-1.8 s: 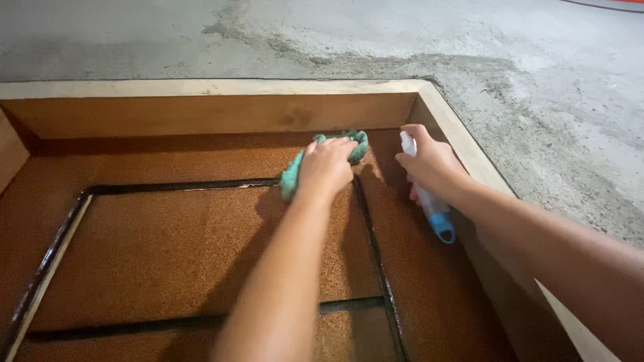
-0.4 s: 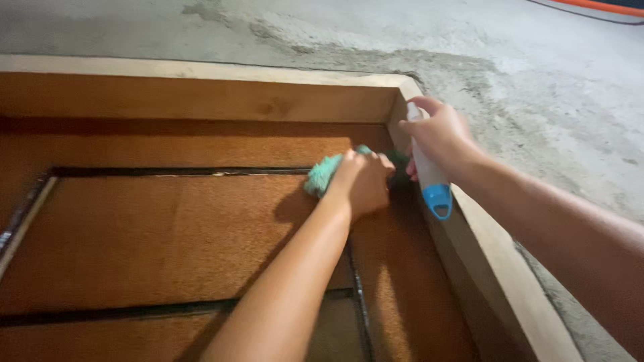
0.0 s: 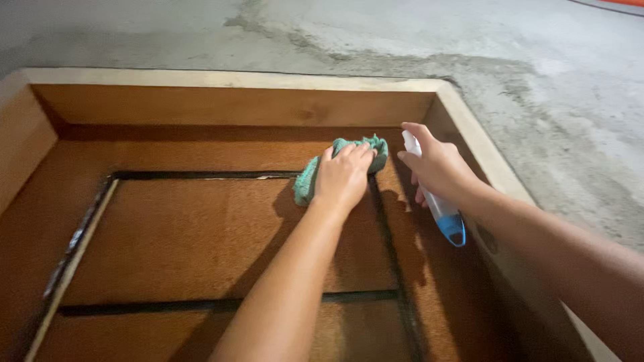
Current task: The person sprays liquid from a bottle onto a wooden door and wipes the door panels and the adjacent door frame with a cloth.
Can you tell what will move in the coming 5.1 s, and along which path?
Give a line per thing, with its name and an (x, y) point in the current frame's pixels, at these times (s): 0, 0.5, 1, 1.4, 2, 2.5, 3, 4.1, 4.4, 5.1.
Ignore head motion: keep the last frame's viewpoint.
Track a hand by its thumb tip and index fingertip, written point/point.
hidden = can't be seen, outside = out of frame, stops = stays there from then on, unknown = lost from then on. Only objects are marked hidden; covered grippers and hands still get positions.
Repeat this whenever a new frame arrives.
green cleaning cloth: (337, 164) (243, 156) (155, 157) (104, 153) (47, 169) (13, 213) outside (58, 214) (35, 242) (72, 203)
clear spray bottle with blue base: (434, 189) (362, 202) (271, 195) (222, 189) (209, 213) (145, 259) (151, 283) (180, 292) (204, 283) (240, 287)
left hand: (363, 159)/(373, 151) (268, 152)/(277, 136) (181, 153)/(191, 136) (124, 156)/(140, 134) (70, 174)/(75, 161) (43, 216)/(41, 201) (13, 258)/(17, 224) (96, 217)/(98, 186) (65, 257)/(93, 223) (97, 211)/(116, 180)
right hand: (401, 156)/(406, 125) (334, 172)/(335, 142) (240, 160)/(251, 135) (189, 156)/(203, 128) (168, 183)/(182, 154) (99, 227)/(120, 177) (115, 250)/(123, 207) (138, 263)/(147, 215) (167, 249)/(187, 210) (201, 250)/(225, 214)

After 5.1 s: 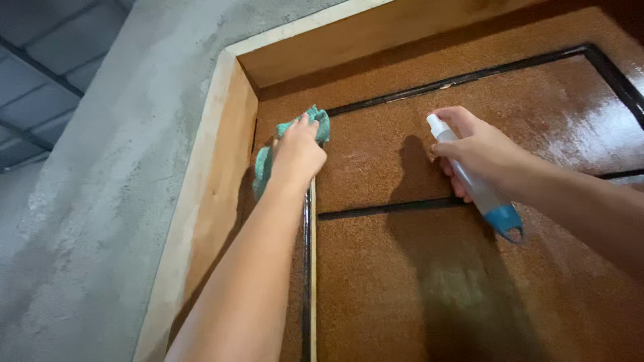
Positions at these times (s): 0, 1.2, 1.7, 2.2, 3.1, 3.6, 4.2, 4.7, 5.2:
green cleaning cloth: (290, 144) (275, 174) (244, 174) (318, 200) (389, 160) (395, 152) (409, 134) (513, 107) (589, 154)
clear spray bottle with blue base: (474, 178) (451, 194) (425, 193) (480, 184) (615, 170) outside outside outside outside
left hand: (309, 147)/(313, 120) (297, 164)/(288, 146) (271, 145)/(255, 122) (356, 193)/(356, 162) (421, 159)/(427, 125) (414, 151)/(437, 121) (435, 107)/(434, 96) (551, 102)/(567, 70) (637, 166)/outside
right hand: (431, 148)/(436, 116) (404, 168)/(405, 135) (377, 163)/(378, 135) (431, 154)/(438, 121) (561, 134)/(567, 99) (595, 109)/(597, 71) outside outside outside

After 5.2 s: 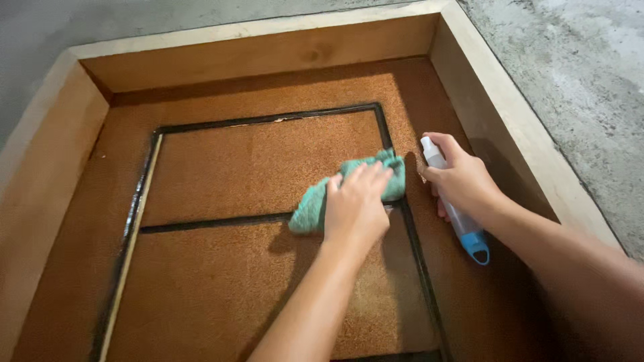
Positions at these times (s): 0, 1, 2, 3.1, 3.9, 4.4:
green cleaning cloth: (347, 189) (241, 248) (180, 265) (199, 262) (345, 241) (364, 309)
clear spray bottle with blue base: (454, 200) (427, 248) (333, 303) (419, 298) (492, 292) (497, 310)
left hand: (372, 201)/(389, 171) (275, 243)/(287, 220) (215, 263)/(203, 225) (239, 244)/(234, 228) (390, 245)/(381, 210) (412, 343)/(413, 294)
right hand: (418, 169)/(426, 139) (391, 224)/(389, 172) (306, 266)/(302, 223) (382, 267)/(392, 216) (454, 248)/(463, 206) (456, 261)/(471, 227)

